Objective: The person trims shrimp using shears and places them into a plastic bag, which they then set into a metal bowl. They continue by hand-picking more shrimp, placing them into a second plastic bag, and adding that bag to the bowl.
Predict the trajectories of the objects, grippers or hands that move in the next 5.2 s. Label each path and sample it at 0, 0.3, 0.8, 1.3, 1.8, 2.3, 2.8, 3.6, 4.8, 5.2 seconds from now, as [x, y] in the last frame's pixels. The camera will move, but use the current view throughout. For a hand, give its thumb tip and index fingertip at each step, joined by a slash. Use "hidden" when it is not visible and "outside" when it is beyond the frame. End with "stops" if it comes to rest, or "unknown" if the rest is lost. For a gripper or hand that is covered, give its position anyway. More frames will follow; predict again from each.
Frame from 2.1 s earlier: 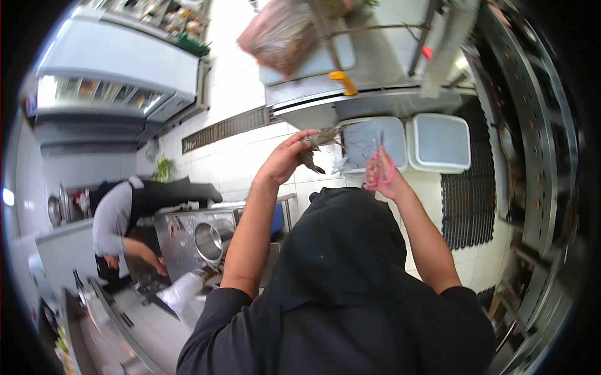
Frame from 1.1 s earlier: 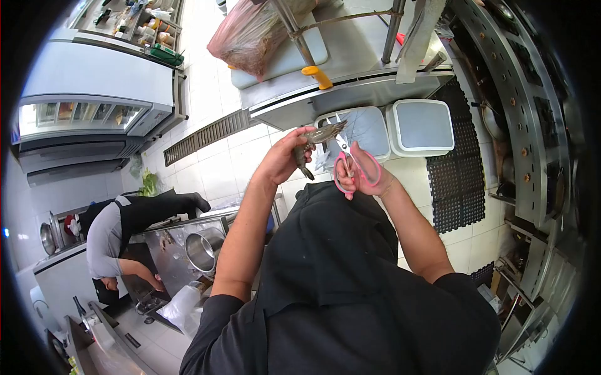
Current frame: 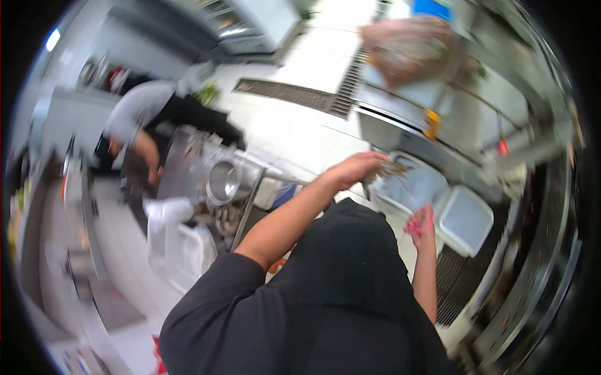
pink-handled shears: [420, 220] [414, 221] [376, 178] [370, 192] [377, 209] [373, 188] [365, 153] [420, 185] [416, 198] [426, 205]
raw shrimp: [385, 171] [255, 146] [201, 190] hidden hidden hidden hidden hidden hidden hidden
raw shrimp: hidden [196, 146] [196, 146] [196, 146] [205, 158] [182, 139] [245, 74] [411, 124] [414, 152] [410, 140]
left hand: [380, 166]/[389, 162] [251, 152]/[252, 141] [198, 190]/[196, 190] [191, 146]/[190, 141] [204, 155]/[199, 149] [179, 141]/[178, 142] [230, 77]/[242, 78] [400, 113]/[408, 123] [407, 143]/[410, 151] [405, 135]/[410, 142]
right hand: [430, 202]/[421, 213] [419, 203]/[409, 218] [374, 164]/[372, 182] [367, 176]/[368, 195] [373, 191]/[374, 211] [367, 179]/[368, 195] [349, 152]/[361, 150] [412, 179]/[414, 185] [409, 191]/[406, 205] [423, 197]/[411, 210]

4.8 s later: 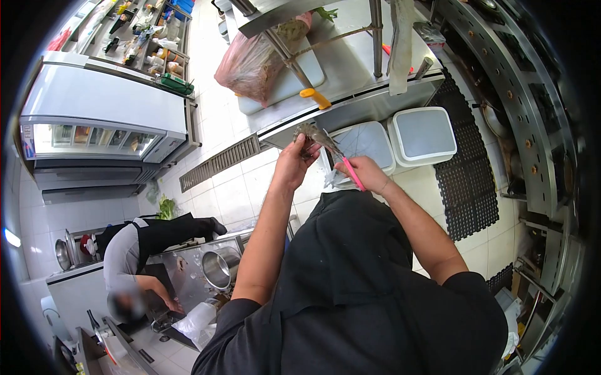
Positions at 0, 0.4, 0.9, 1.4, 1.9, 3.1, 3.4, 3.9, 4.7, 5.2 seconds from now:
pink-handled shears: [347, 166] [360, 164] [344, 159] [342, 163] [334, 166] [253, 200] [255, 197] [275, 211] [222, 190] [319, 161]
raw shrimp: [316, 134] [304, 128] [300, 113] [307, 129] [287, 141] [215, 285] [203, 291] stops
raw shrimp: [171, 268] [171, 268] [171, 268] [171, 268] [171, 268] [171, 268] [171, 268] [176, 265] [186, 217] [286, 157]
left hand: [300, 134]/[309, 137] [292, 131]/[303, 131] [286, 122]/[298, 118] [294, 136]/[304, 132] [270, 153]/[282, 147] [205, 295]/[211, 292] [168, 271]/[168, 272] [180, 257]/[178, 260] [186, 219]/[192, 214] [281, 157]/[286, 161]
right hand: [335, 166]/[346, 177] [350, 160]/[353, 177] [352, 139]/[337, 175] [346, 146]/[339, 176] [336, 148]/[336, 173] [254, 184]/[266, 199] [257, 181]/[269, 195] [280, 189]/[292, 204] [229, 201]/[238, 185] [317, 174]/[331, 170]

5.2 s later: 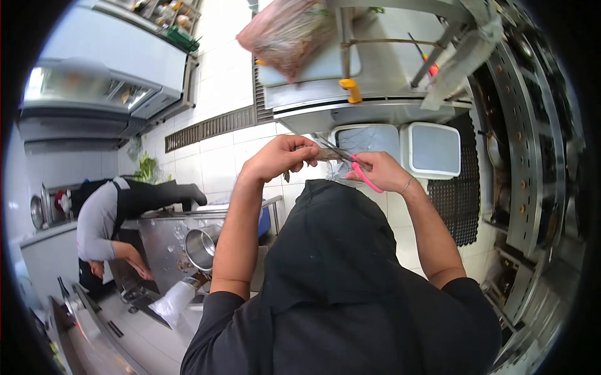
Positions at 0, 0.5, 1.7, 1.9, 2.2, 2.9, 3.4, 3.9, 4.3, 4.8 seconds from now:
pink-handled shears: [355, 165] [388, 173] [389, 154] [392, 114] [363, 70] [336, 57] [336, 57] [336, 57] hidden hidden
raw shrimp: [324, 154] [353, 148] [333, 134] [304, 145] [284, 165] [212, 235] [197, 249] [194, 259] [200, 285] [198, 266]
left hand: [316, 151]/[318, 155] [349, 143]/[349, 147] [326, 131]/[331, 134] [297, 146]/[302, 147] [277, 168]/[283, 166] [208, 248]/[206, 240] [196, 263]/[193, 258] [188, 267]/[187, 264] [195, 295]/[191, 290] [195, 270]/[193, 273]
right hand: [347, 177]/[360, 174] [377, 170]/[381, 181] [378, 156]/[387, 160] [384, 120]/[387, 124] [365, 70]/[373, 69] [311, 127]/[312, 113] [283, 121]/[283, 104] [177, 265]/[169, 261] [159, 313]/[158, 318] [157, 314]/[154, 314]

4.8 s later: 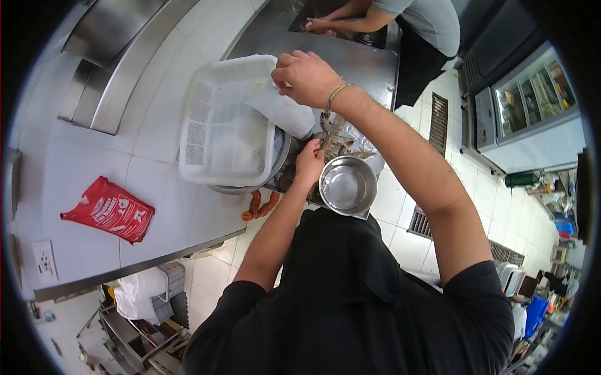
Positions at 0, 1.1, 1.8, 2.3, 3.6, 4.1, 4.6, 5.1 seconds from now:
raw shrimp: [325, 120] [325, 120] [325, 120] [325, 120] [325, 120] [325, 120] [325, 120] [326, 99]
raw shrimp: [322, 143] [332, 125] [332, 125] [332, 125] [332, 125] [337, 111] [306, 189] [287, 202]
clear plastic bag: [285, 108] [288, 107] [287, 103] [270, 77] [284, 191] [288, 207] [301, 196] [290, 197]
left hand: [322, 150]/[317, 139] [299, 139]/[283, 131] [297, 130]/[300, 131] [300, 136]/[302, 137] [270, 205]/[271, 187] [274, 208]/[273, 200] [289, 187]/[287, 184] [275, 203]/[276, 203]
right hand: [283, 90]/[286, 84] [281, 87]/[282, 83] [288, 81]/[287, 80] [293, 21]/[294, 16] [346, 121]/[337, 114] [346, 117]/[343, 108] [316, 195]/[309, 182] [330, 101]/[337, 101]

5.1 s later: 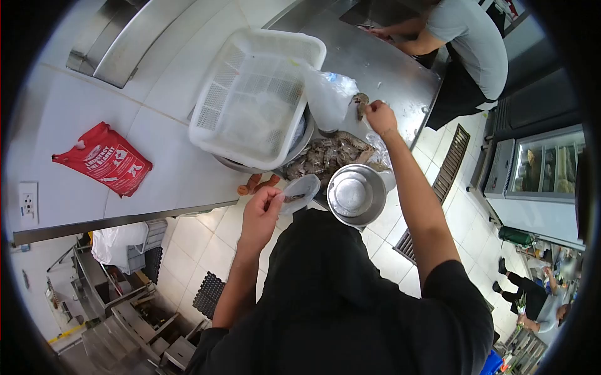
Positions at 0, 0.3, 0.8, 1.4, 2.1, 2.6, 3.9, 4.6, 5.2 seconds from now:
raw shrimp: [361, 101] [358, 100] [332, 176] hidden hidden hidden hidden hidden hidden
clear plastic bag: [299, 194] [294, 202] [301, 198] [292, 206] [295, 193] [279, 198] [306, 188] [314, 190] [348, 197]
left hand: [282, 196]/[282, 196] [278, 202]/[278, 201] [285, 189]/[285, 187] [276, 198]/[279, 195] [278, 195]/[279, 191] [272, 194]/[278, 190] [292, 185]/[296, 179] [285, 184]/[291, 178] [331, 203]/[330, 191]
right hand: [364, 105]/[371, 107] [359, 102]/[371, 100] [342, 178]/[334, 173] [352, 139]/[358, 138] [342, 151]/[333, 139] [288, 204]/[291, 201] [304, 182]/[307, 182] [337, 201]/[335, 194] [354, 168]/[354, 153]

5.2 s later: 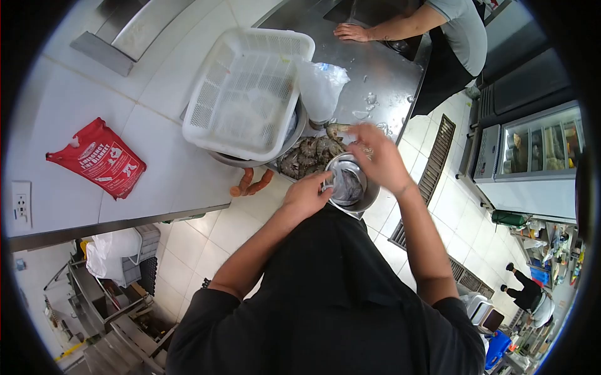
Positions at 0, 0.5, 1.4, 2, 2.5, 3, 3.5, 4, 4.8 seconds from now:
clear plastic bag: [321, 89] [316, 86] [323, 81] [331, 64] [365, 148] [291, 161] [291, 173] [316, 160] [283, 192]
raw shrimp: hidden hidden hidden hidden hidden [363, 146] [363, 147] [332, 163] [282, 188]
left hand: [330, 190]/[327, 178] [329, 126]/[299, 96] [334, 116]/[298, 98] [331, 119]/[309, 100] [337, 170]/[355, 155] [274, 170]/[278, 155] [290, 162]/[284, 156] [318, 149]/[314, 150] [276, 180]/[276, 182]
right hand: [352, 149]/[350, 135] [322, 66]/[328, 60] [327, 60]/[332, 57] [349, 15]/[361, 18] [399, 88]/[396, 96] [365, 155]/[360, 146] [363, 135]/[364, 130] [330, 168]/[333, 154] [344, 131]/[346, 123]

